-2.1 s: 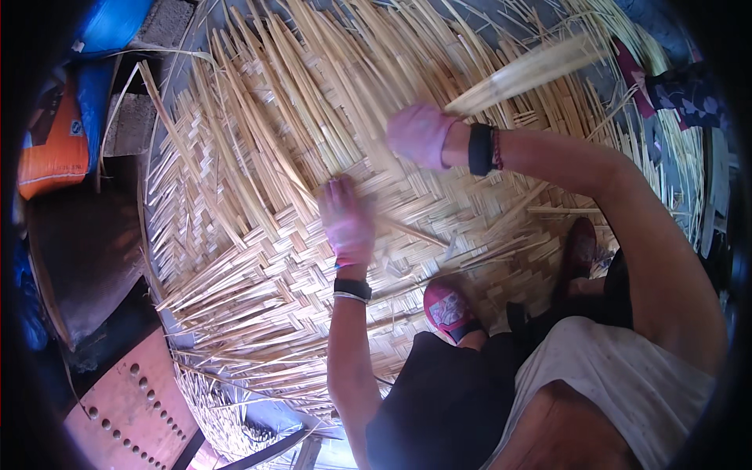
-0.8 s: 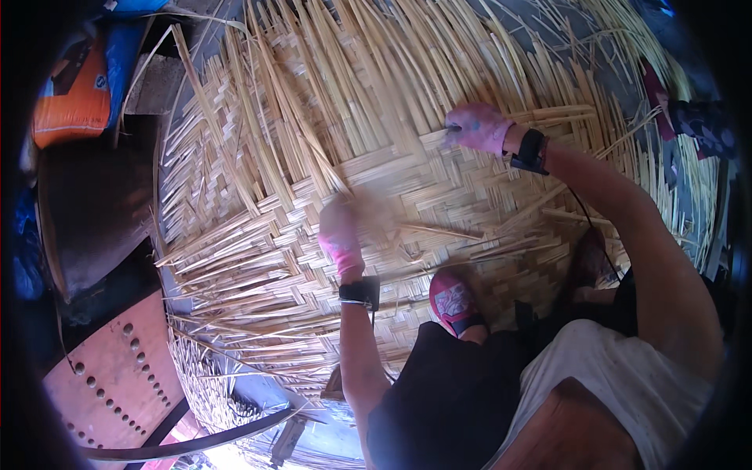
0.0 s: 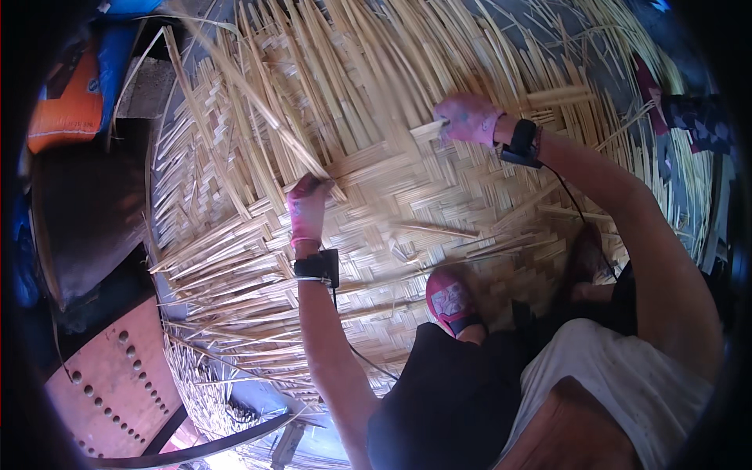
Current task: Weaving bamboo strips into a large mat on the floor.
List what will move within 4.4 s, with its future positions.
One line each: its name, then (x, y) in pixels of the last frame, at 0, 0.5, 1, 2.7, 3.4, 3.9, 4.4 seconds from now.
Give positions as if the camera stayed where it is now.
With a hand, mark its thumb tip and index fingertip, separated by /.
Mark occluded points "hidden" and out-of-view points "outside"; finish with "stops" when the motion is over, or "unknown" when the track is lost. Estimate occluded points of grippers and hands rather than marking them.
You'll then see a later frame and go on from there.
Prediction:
bunch of bamboo strips: (382, 88) (383, 85) hidden (429, 62) (375, 58) hidden hidden
left hand: (329, 181)/(329, 176) (324, 162)/(329, 147) (342, 164)/(347, 158) (351, 163)/(344, 154) (364, 164)/(358, 157) (393, 181)/(364, 149) (452, 147)/(432, 114)
right hand: (448, 139)/(448, 123) (393, 101)/(395, 81) (357, 103)/(365, 96) (349, 99)/(345, 98) (426, 111)/(425, 106) (443, 131)/(451, 126) (488, 127)/(499, 122)

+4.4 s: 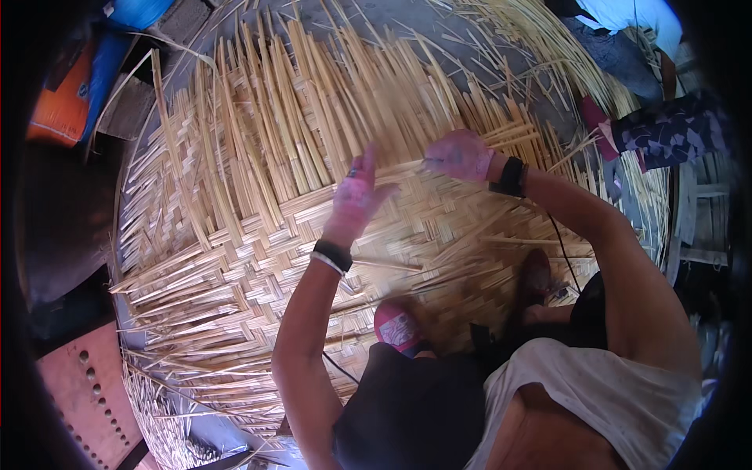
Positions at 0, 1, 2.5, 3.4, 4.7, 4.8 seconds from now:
bunch of bamboo strips: hidden (374, 96) hidden hidden (431, 66) hidden
left hand: (395, 185)/(379, 155) (377, 169)/(359, 189) (383, 175)/(377, 168) (384, 195)/(375, 171) (420, 152)/(408, 166) (415, 156)/(407, 168)
right hand: (429, 165)/(440, 160) (382, 151)/(391, 146) (420, 170)/(426, 166) (431, 168)/(433, 163) (444, 156)/(436, 144) (446, 158)/(432, 147)

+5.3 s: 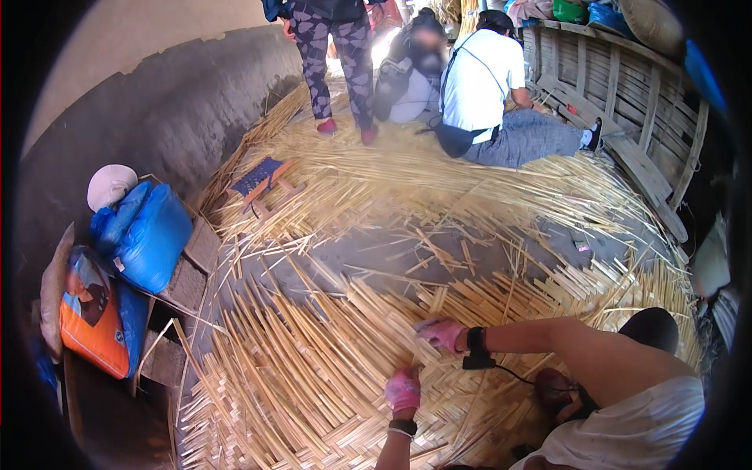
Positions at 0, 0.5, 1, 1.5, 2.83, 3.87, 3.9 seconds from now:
left hand: (418, 368)/(412, 371) (419, 369)/(411, 372) (431, 384)/(415, 375) (426, 370)/(421, 358) (444, 347)/(442, 349) (449, 363)/(446, 356) (453, 365)/(451, 358)
right hand: (430, 341)/(416, 338) (445, 342)/(444, 338) (438, 351)/(444, 343) (445, 346)/(453, 339) (451, 312)/(439, 308) (429, 329)/(425, 327) (427, 331)/(424, 330)

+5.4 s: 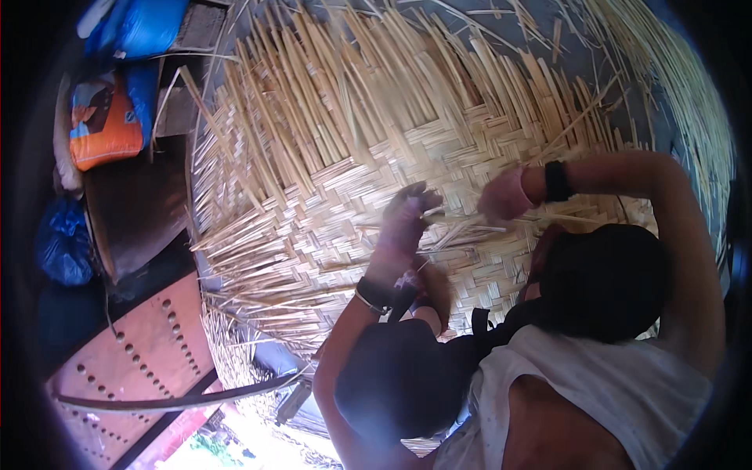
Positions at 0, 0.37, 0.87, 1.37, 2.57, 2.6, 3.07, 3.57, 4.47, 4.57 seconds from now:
long thin bamboo strip: (461, 223) (433, 192) (385, 142) (317, 119) (333, 171) (334, 169) (319, 182) (295, 212) (314, 210) (314, 189)
left hand: (419, 200)/(423, 185) (374, 203)/(373, 199) (305, 171)/(314, 177) (281, 147)/(281, 148) (313, 180)/(312, 172) (309, 176)/(313, 171) (295, 190)/(296, 186) (274, 221)/(276, 218) (282, 305)/(286, 301) (262, 262)/(266, 258)
right hand: (493, 218)/(493, 214) (496, 188)/(498, 192) (458, 137)/(446, 124) (396, 76)/(403, 64) (350, 164)/(356, 159) (352, 162)/(357, 157) (350, 179)/(355, 170) (334, 186)/(339, 182) (347, 202)/(344, 189) (343, 206)/(332, 188)

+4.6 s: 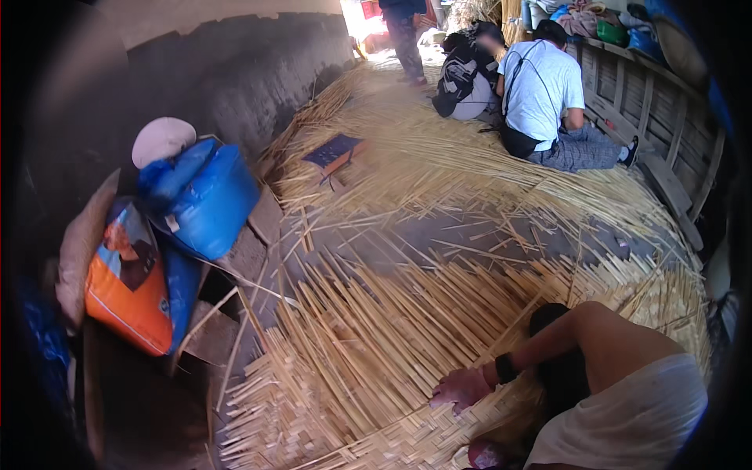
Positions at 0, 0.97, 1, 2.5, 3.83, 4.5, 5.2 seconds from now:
long thin bamboo strip: (417, 411) hidden hidden hidden (445, 407) (428, 412) hidden
left hand: outside (420, 402)/(421, 397) (421, 401)/(422, 398) (444, 413)/(444, 409) (423, 420)/(421, 412) (436, 419)/(431, 418) (392, 423)/(384, 418)
right hand: (454, 414)/(435, 406) (475, 299)/(463, 289) (468, 291)/(457, 283) (438, 308)/(432, 307) (462, 401)/(456, 396) (446, 412)/(443, 407) (436, 363)/(435, 359)

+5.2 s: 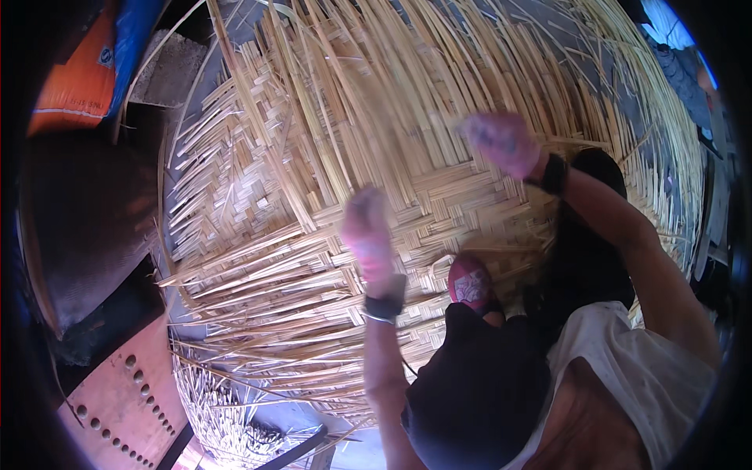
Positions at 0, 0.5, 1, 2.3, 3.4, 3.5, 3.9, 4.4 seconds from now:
short bamboo scrap: hidden hidden hidden hidden hidden hidden (312, 185) (230, 299)
left hand: (379, 199)/(371, 189) (351, 153)/(342, 157) (351, 149)/(343, 141) (333, 151)/(325, 148) (359, 152)/(357, 143) (362, 157)/(361, 146) (292, 190)/(298, 173) (314, 208)/(314, 201)
right hand: (466, 133)/(464, 128) (505, 73)/(497, 78) (485, 87)/(475, 90) (475, 87)/(469, 89) (408, 131)/(400, 125) (395, 150)/(387, 145) (403, 167)/(402, 165) (430, 172)/(432, 168)

